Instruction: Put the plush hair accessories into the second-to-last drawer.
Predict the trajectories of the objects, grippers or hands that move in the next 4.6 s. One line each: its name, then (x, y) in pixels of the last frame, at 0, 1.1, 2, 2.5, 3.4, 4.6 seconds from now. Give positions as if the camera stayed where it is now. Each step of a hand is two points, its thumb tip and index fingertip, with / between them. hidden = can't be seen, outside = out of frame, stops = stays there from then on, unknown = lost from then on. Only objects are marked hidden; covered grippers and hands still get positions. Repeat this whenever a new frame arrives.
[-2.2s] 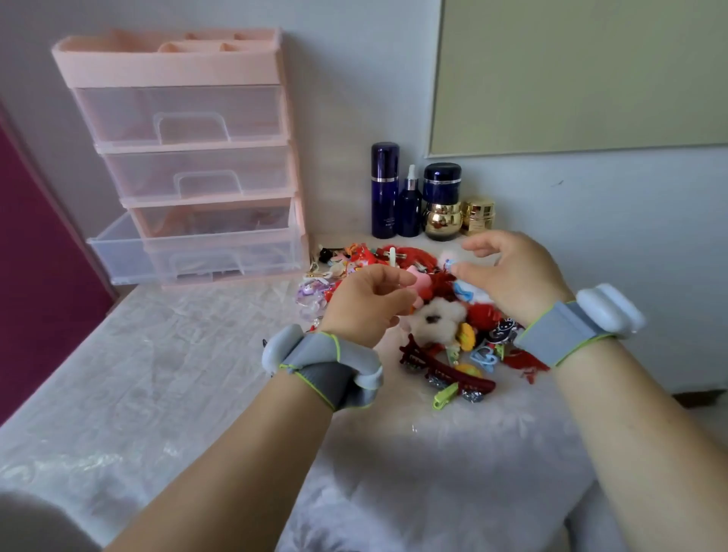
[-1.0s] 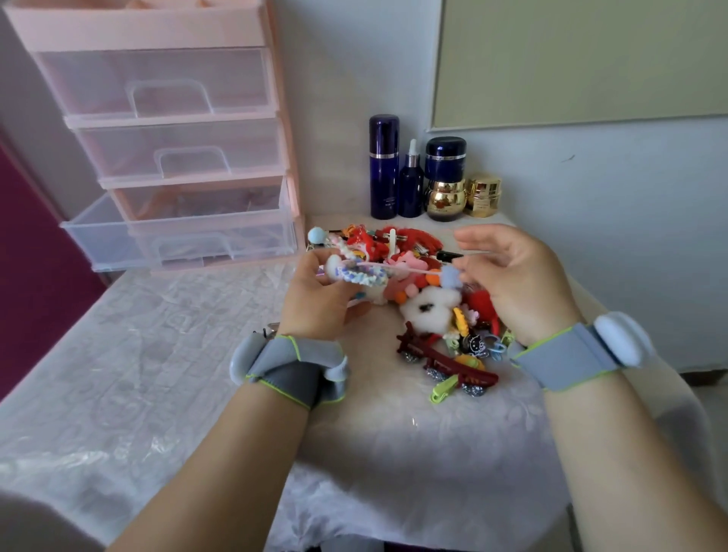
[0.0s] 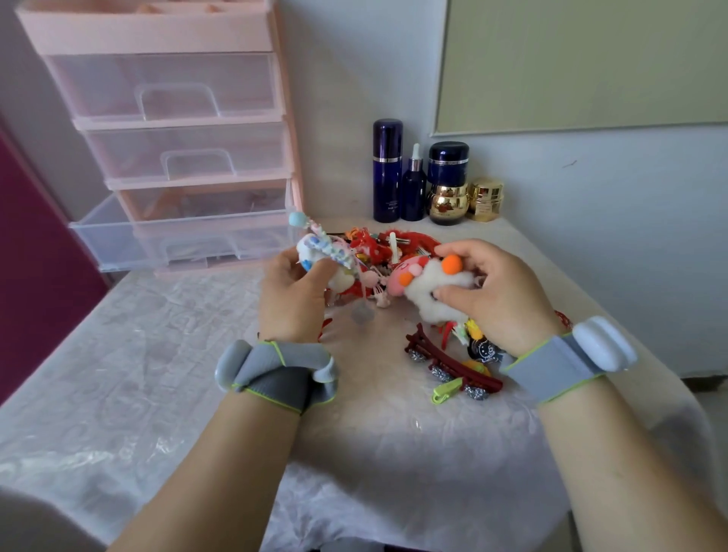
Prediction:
blue and white plush hair tie: (324, 255) (347, 254) (319, 248) (234, 222) (120, 69) hidden
white plush star clip: (438, 289) (441, 203) (365, 217) (393, 245) (248, 149) hidden
pink plush pompom clip: (406, 275) (419, 250) (357, 270) (286, 235) (166, 81) (197, 212)
left hand: (328, 260)/(318, 245) (351, 261)/(345, 250) (364, 266)/(338, 225) (287, 239)/(255, 197) (184, 102)/(102, 32) (151, 210)/(147, 221)
right hand: (432, 288)/(429, 248) (454, 199)/(459, 179) (378, 206)/(380, 193) (389, 213)/(392, 197) (254, 125)/(248, 96) (203, 211)/(235, 234)

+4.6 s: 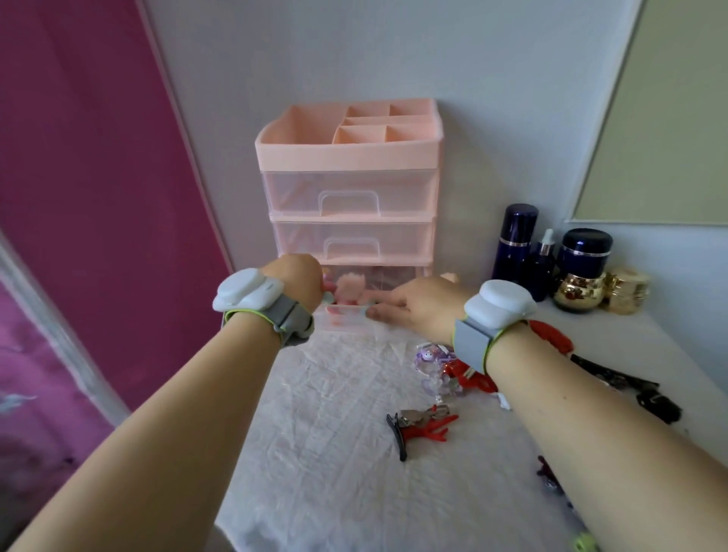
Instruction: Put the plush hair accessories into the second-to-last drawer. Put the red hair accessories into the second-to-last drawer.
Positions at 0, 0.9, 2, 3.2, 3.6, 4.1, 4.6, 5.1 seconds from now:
pink plush pompom clip: (345, 290) (365, 293) stops
red beaded tassel clip: hidden hidden (489, 359) (476, 344) (475, 344) (481, 335) (486, 327) (488, 328)
red pompom tassel clip: hidden (547, 337) (519, 335) (535, 340) (534, 343) (533, 345) (570, 300) (509, 321)
left hand: (311, 286)/(305, 293) (513, 324)/(521, 317) (482, 362)/(498, 346) (488, 342)/(477, 327) (481, 348)/(472, 337) (486, 338)/(483, 319) (485, 332)/(480, 334) (490, 339)/(500, 317)
right hand: (361, 304)/(375, 316) (557, 312)/(546, 310) (523, 340)/(508, 329) (526, 367)/(525, 360) (522, 368)/(531, 347) (532, 367)/(535, 348) (575, 303)/(567, 292) (523, 324)/(514, 315)

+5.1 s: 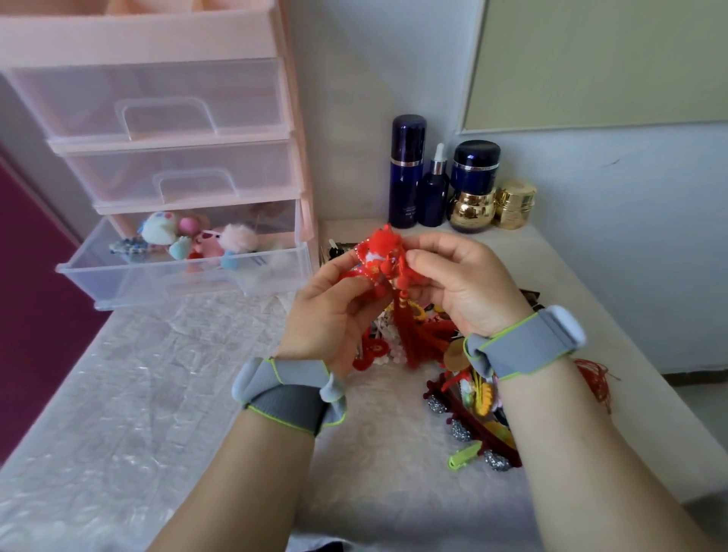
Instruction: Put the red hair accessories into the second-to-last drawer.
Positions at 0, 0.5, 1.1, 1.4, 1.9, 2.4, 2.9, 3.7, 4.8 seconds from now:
red beaded tassel clip: (369, 264) (382, 268) (366, 263) (344, 270) (313, 244) (316, 251) (330, 255) (351, 266) (340, 267)
red pompom tassel clip: (390, 253) (398, 249) (387, 265) (366, 268) (337, 248) (337, 252) (350, 256) (370, 268) (354, 264)
red and white flower tassel clip: (369, 349) (369, 349) (369, 349) (369, 349) (357, 346) (405, 293) (445, 268) (430, 273) (362, 281)
left hand: (372, 276)/(379, 250) (367, 279)/(390, 253) (372, 272)/(383, 254) (371, 273)/(367, 256) (341, 247)/(324, 215) (340, 257)/(328, 229) (353, 260)/(345, 236) (371, 272)/(364, 249) (386, 273)/(354, 242)
right hand: (404, 254)/(394, 246) (416, 247)/(407, 238) (400, 260)/(398, 253) (385, 265)/(384, 248) (357, 368)/(349, 336) (388, 303)/(395, 299) (441, 262)/(437, 276) (444, 265)/(430, 256) (427, 324)/(425, 317)

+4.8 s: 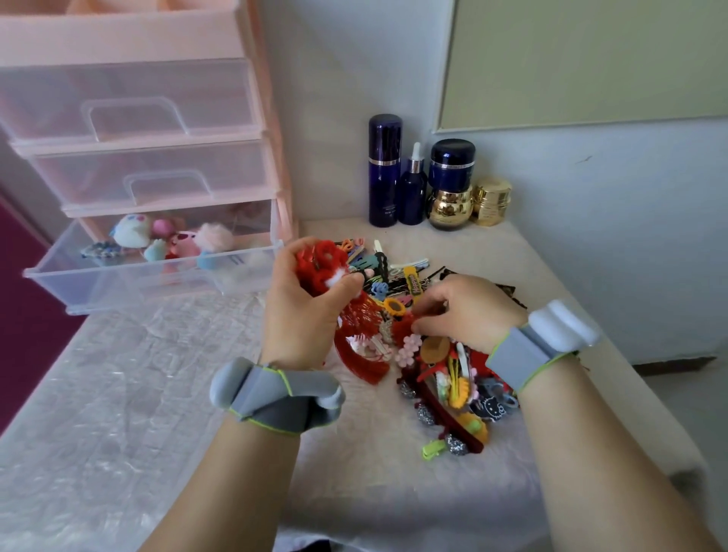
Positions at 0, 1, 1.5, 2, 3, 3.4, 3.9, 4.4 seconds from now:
red beaded tassel clip: (315, 265) (319, 271) (324, 275) (321, 274) (292, 238) (213, 180) (149, 185) (160, 194)
red pompom tassel clip: (330, 262) (333, 266) (337, 269) (336, 268) (316, 229) (258, 173) (194, 203) (188, 234)
red and white flower tassel clip: (333, 278) (338, 282) (342, 285) (340, 284) (309, 253) (245, 194) (212, 197) (186, 200)
red fluffy clip with long tassels: (407, 327) (404, 253) (413, 297) (436, 266) (339, 237) (304, 220) (221, 204) (209, 239)
left hand: (361, 271)/(329, 241) (365, 279)/(334, 246) (370, 280)/(343, 250) (368, 280)/(340, 250) (379, 248)/(329, 219) (297, 178)/(286, 168) (216, 207)/(164, 166) (192, 208)/(180, 193)
right hand: (405, 320)/(403, 314) (428, 229)/(422, 223) (404, 305)/(413, 279) (440, 251)/(440, 236) (361, 250)/(355, 219) (284, 272)/(281, 213) (234, 202)/(216, 189) (184, 237)/(172, 218)

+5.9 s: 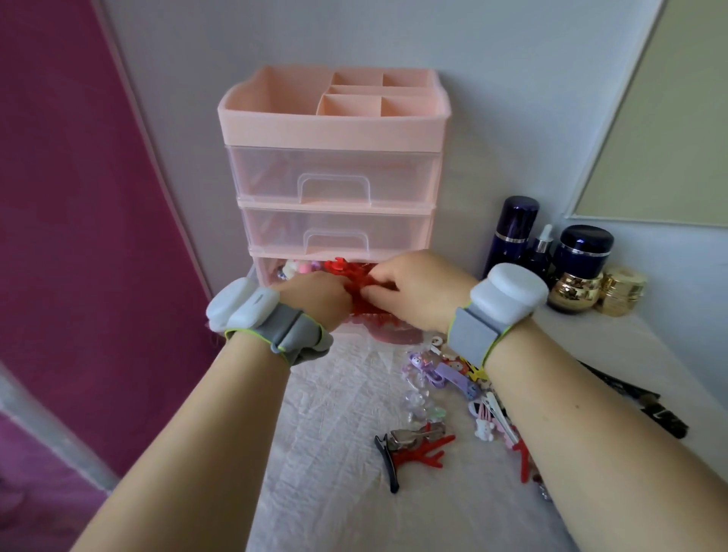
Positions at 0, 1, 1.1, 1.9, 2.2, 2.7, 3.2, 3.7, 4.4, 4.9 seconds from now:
red beaded tassel clip: (339, 275) (344, 291) stops
red fluffy clip with long tassels: (373, 302) (392, 295) stops
coral pink bar clip: hidden hidden hidden (607, 424) (607, 424) (625, 442) (595, 415) (567, 371) (559, 377) (508, 355)
black claw clip: (665, 431) (665, 431) (665, 431) (665, 431) (665, 431) (665, 431) (656, 433) (711, 404) (678, 434) (644, 419)
left hand: (342, 282)/(347, 276) (316, 274)/(325, 286) (329, 270)/(340, 272) (522, 350)/(534, 344) (579, 390)/(593, 383) (624, 423)/(636, 422) (593, 410)/(588, 404) (575, 361)/(583, 361) (571, 368)/(581, 360) (517, 344)/(525, 341)
right hand: (361, 280)/(378, 302) (379, 282)/(364, 265) (386, 272)/(377, 263) (580, 344)/(573, 344) (648, 393)/(651, 391) (714, 420)/(715, 407) (649, 415)/(649, 414) (705, 394)/(702, 388) (626, 439)/(639, 407) (604, 422)/(606, 390)

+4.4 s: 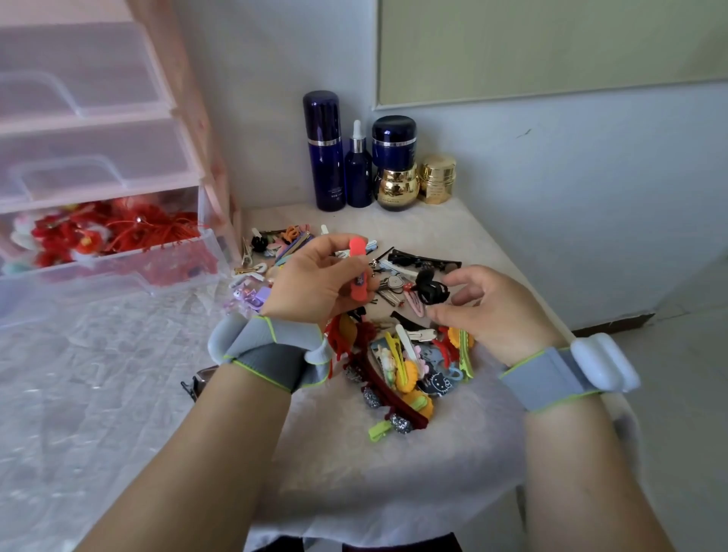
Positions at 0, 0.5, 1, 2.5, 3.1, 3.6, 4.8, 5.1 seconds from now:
coral pink bar clip: (358, 269) (309, 260) (327, 272) (299, 281) (286, 270) stops
black claw clip: (430, 288) (389, 282) stops
maroon jeweled banana clip: (384, 392) (384, 392) (384, 392) (384, 392) (384, 392) (394, 394) (458, 279) (454, 231)
small red hair clip: (445, 352) (445, 352) (417, 336) (399, 292) (415, 295) hidden hidden (460, 233)
red antler clip: (339, 339) (339, 339) (339, 339) (309, 330) (308, 312) (311, 318) (317, 312) (318, 310)
left hand: (366, 257)/(370, 247) (313, 248)/(316, 242) (334, 260)/(337, 259) (325, 302)/(311, 273) (310, 273)/(314, 269) (310, 274)/(314, 274) (326, 278)/(315, 267) (328, 276)/(318, 263)
right hand: (422, 306)/(435, 277) (408, 298)/(410, 269) (392, 313)/(402, 310) (369, 284)/(361, 286) (385, 297)/(381, 288) (318, 388)/(349, 345) (456, 231)/(450, 248) (435, 242)/(438, 224)

